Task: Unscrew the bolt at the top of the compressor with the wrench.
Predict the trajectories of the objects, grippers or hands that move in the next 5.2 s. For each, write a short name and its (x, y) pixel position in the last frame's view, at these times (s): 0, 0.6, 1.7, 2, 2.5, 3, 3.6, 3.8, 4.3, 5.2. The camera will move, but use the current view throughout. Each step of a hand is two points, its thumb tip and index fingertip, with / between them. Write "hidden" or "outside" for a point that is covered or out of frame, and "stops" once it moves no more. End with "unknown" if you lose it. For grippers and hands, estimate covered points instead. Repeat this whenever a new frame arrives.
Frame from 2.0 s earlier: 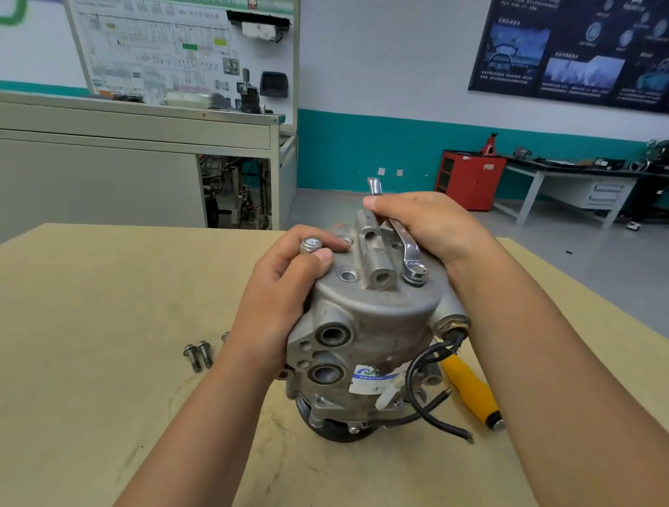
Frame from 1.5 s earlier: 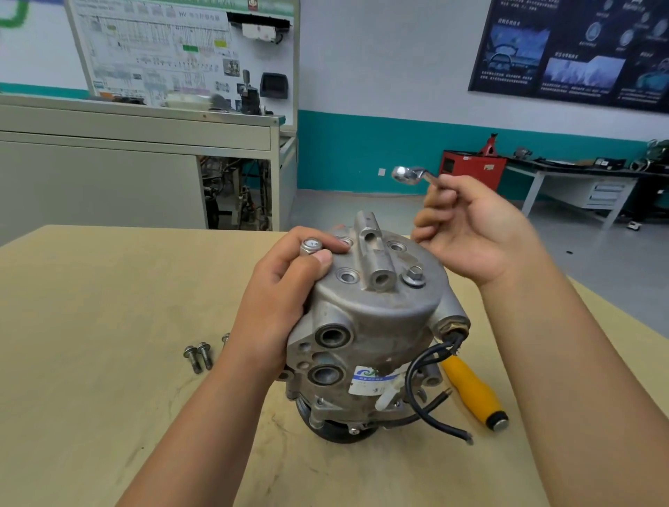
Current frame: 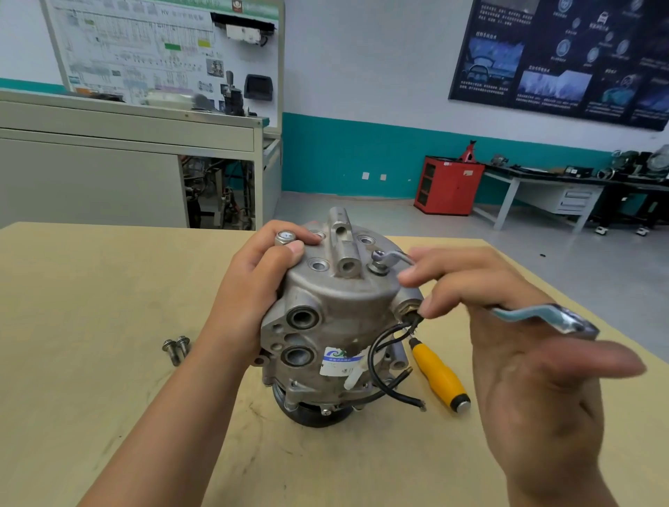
metal AC compressor: (331, 317) (333, 317) (332, 313) (332, 313) (333, 317) (332, 317) (333, 317) (333, 315) (328, 350) (333, 316)
offset ring wrench: (465, 291) (464, 266) (395, 200) (437, 194) (502, 246) (458, 319) (397, 227) (361, 216) (284, 257) (355, 212)
short hex bolt: (378, 261) (379, 263) (380, 263) (380, 263) (380, 263) (379, 263) (383, 264) (388, 266) stops
right hand: (486, 294)/(396, 319) (563, 263)/(497, 256) (375, 174)/(381, 188) (456, 169)/(447, 179) (562, 215)/(507, 244) (523, 319)/(433, 295) (376, 194)/(383, 214) (308, 179)/(311, 167) (215, 267)/(212, 253) (314, 188)/(312, 195)

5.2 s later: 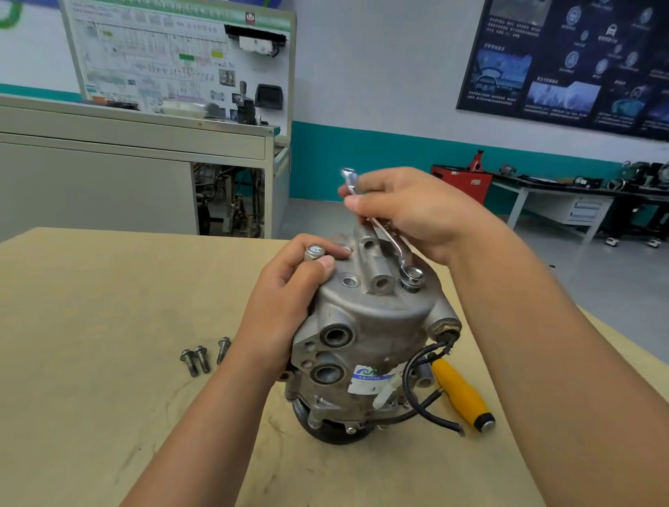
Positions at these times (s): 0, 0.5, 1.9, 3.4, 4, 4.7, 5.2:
offset ring wrench: (380, 226) (437, 336) (469, 329) (374, 314) (451, 249) (335, 229) (496, 330)
right hand: (340, 201)/(336, 208) (425, 296)/(387, 294) (440, 284)/(413, 281) (378, 294)/(371, 262) (423, 240)/(426, 243) (368, 232)/(337, 201) (429, 302)/(424, 295)

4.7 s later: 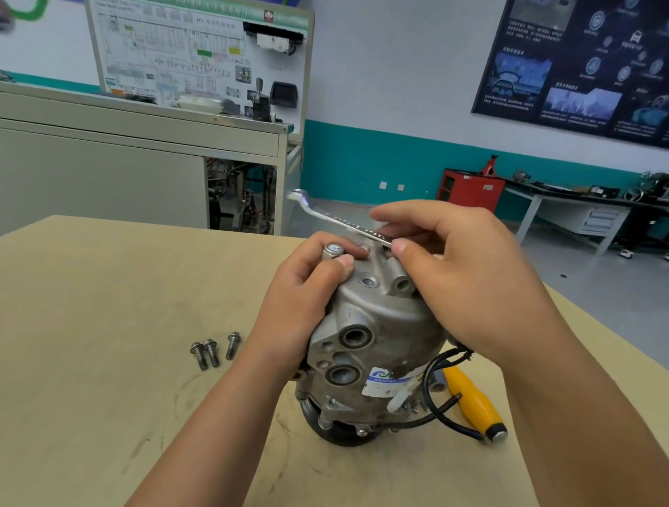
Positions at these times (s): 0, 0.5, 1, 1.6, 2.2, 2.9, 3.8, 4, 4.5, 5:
offset ring wrench: (355, 228) (527, 339) (430, 228) (353, 230) (544, 311) (353, 227) (528, 268) (511, 259) (497, 261) (514, 212)
short hex bolt: (435, 278) (437, 279) (430, 274) (434, 274) (440, 274) hidden (444, 276) (441, 272) (464, 270) (455, 215)
left hand: (359, 265)/(374, 259) (349, 263)/(372, 262) (347, 262)/(370, 262) (349, 262)/(373, 259) (349, 263)/(372, 262) (350, 263)/(371, 262) (383, 263)/(398, 212) (484, 285)/(479, 266) (459, 280)/(470, 260) (446, 229)/(458, 200)
right hand: (389, 233)/(359, 199) (456, 306)/(449, 299) (410, 221)/(407, 234) (382, 226)/(359, 219) (489, 281)/(453, 258) (364, 235)/(343, 232) (527, 247)/(507, 251) (500, 240)/(486, 237) (489, 241)/(495, 236) (523, 190)/(516, 187)

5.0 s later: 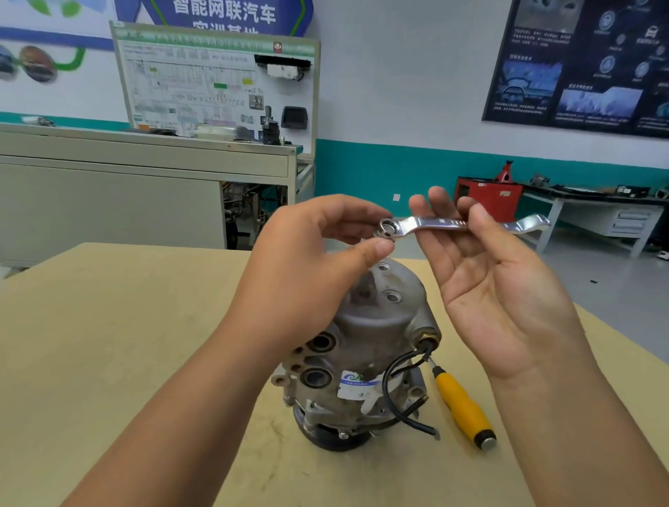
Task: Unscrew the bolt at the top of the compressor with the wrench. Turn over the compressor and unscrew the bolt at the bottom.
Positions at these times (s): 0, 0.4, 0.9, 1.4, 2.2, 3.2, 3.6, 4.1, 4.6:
metal AC compressor: (353, 345) (353, 345) (353, 345) (353, 345) (353, 345) (352, 346) (351, 344) (321, 340) (343, 336)
offset ring wrench: (460, 224) (485, 242) (471, 333) (469, 335) (426, 359) hidden hidden hidden hidden
short hex bolt: (386, 231) (232, 259) (229, 353) (234, 357) (229, 354) (221, 357) stops
left hand: (396, 242)/(401, 217) (242, 249)/(237, 223) (238, 339)/(234, 340) (239, 346)/(243, 346) (239, 349)/(247, 340) (319, 462)/(298, 309) (327, 433)/(291, 310) (312, 401)/(268, 343) (323, 404)/(290, 318)
right hand: (467, 204)/(458, 202) (492, 225)/(480, 218) (452, 319)/(450, 314) (464, 323)/(458, 318) (425, 367)/(437, 385) (397, 466)/(410, 329) (366, 451)/(377, 321) (344, 408)/(383, 301) (352, 389)/(406, 297)

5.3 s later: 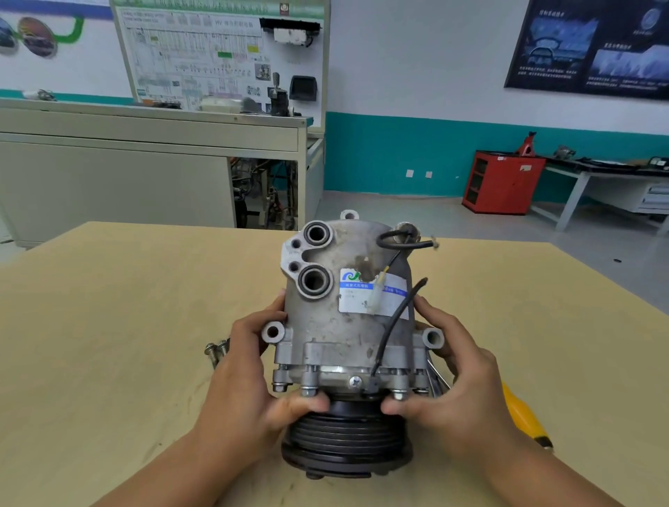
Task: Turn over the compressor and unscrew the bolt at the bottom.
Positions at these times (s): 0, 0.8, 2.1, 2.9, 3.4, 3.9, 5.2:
metal AC compressor: (350, 340) (345, 364) (342, 369) (348, 374) (349, 366) (334, 292) (385, 296)
left hand: (325, 398)/(290, 311) (329, 384)/(294, 332) (280, 367)/(299, 362) (274, 364)/(301, 355) (286, 302)/(298, 357) (284, 259)/(294, 251) (356, 237)/(323, 290)
right hand: (380, 424)/(405, 297) (380, 408)/(387, 333) (404, 379)/(389, 347) (420, 370)/(395, 347) (418, 314)/(407, 339) (391, 234)/(386, 302) (429, 267)/(431, 308)

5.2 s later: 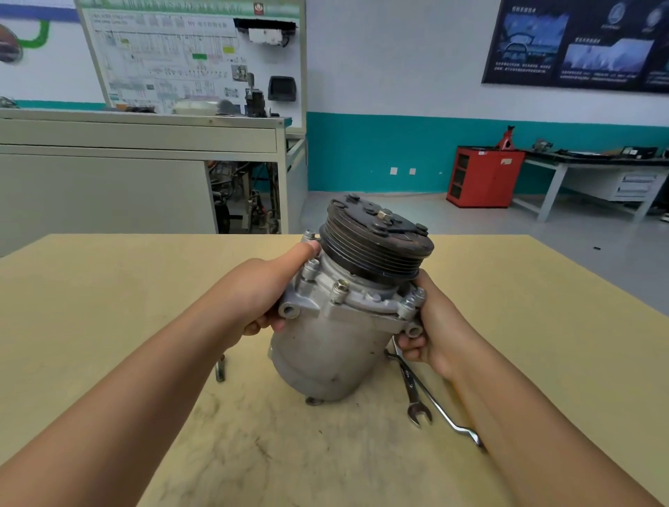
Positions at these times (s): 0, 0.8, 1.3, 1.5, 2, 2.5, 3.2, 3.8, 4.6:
offset ring wrench: (434, 400) (435, 402) (454, 372) (454, 381) stops
open-end wrench: (409, 382) (409, 382) (409, 382) (409, 382) (411, 378) (497, 268) (387, 139) (394, 176) (416, 213)
left hand: (319, 239)/(286, 298) (314, 237)/(284, 299) (313, 238)/(282, 299) (313, 237)/(281, 298) (315, 237)/(280, 298) (294, 208)/(287, 301) (312, 129)/(368, 178) (393, 226)/(388, 246) (387, 253)/(383, 253)
right hand: (400, 267)/(401, 311) (405, 374)/(424, 377) (454, 357)/(461, 361) (397, 346)/(435, 360) (399, 380)/(416, 386) (490, 278)/(494, 304) (454, 129)/(437, 130) (410, 145)/(387, 162) (420, 194)/(423, 200)

